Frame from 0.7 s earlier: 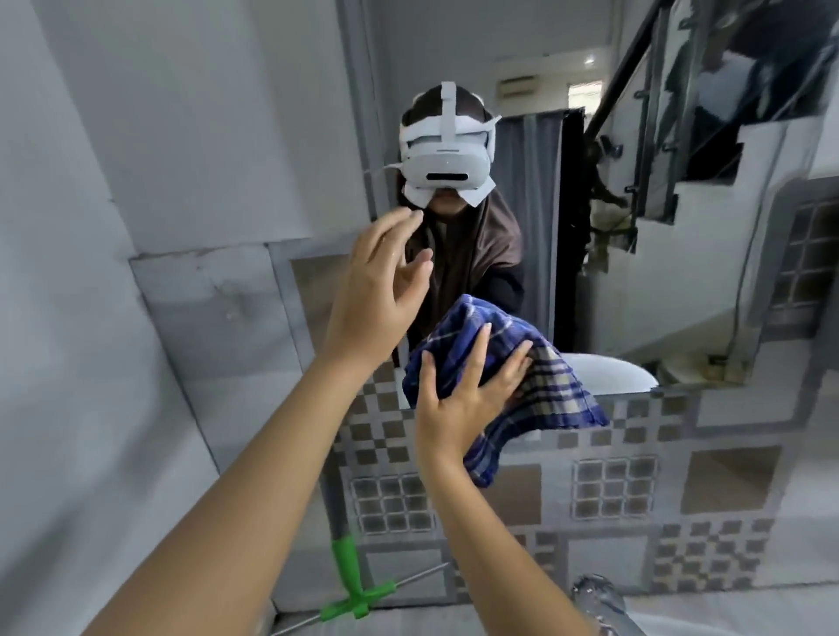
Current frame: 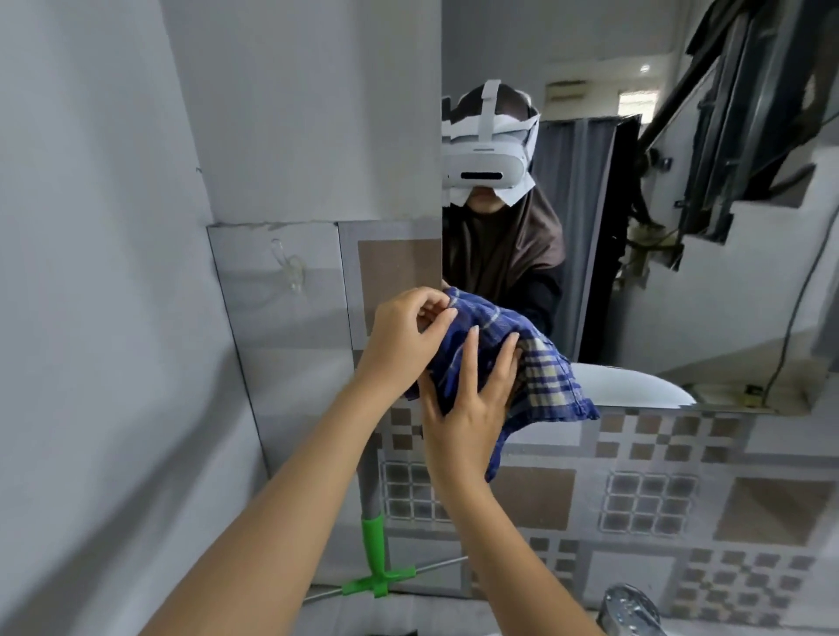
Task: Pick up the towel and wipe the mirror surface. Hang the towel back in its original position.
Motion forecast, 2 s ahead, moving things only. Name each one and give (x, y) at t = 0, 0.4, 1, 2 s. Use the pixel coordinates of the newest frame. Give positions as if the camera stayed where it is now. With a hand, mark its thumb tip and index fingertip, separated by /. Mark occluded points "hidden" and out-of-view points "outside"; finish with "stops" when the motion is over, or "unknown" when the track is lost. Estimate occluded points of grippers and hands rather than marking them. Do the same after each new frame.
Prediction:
blue plaid towel: (509, 367) (408, 418) (332, 459) (288, 334)
left hand: (452, 307)/(449, 302) (415, 322)/(430, 316) (300, 393)/(298, 372) (256, 255)/(263, 241)
right hand: (424, 366)/(474, 327) (456, 346)/(448, 306) (337, 326)/(341, 330) (312, 266)/(303, 260)

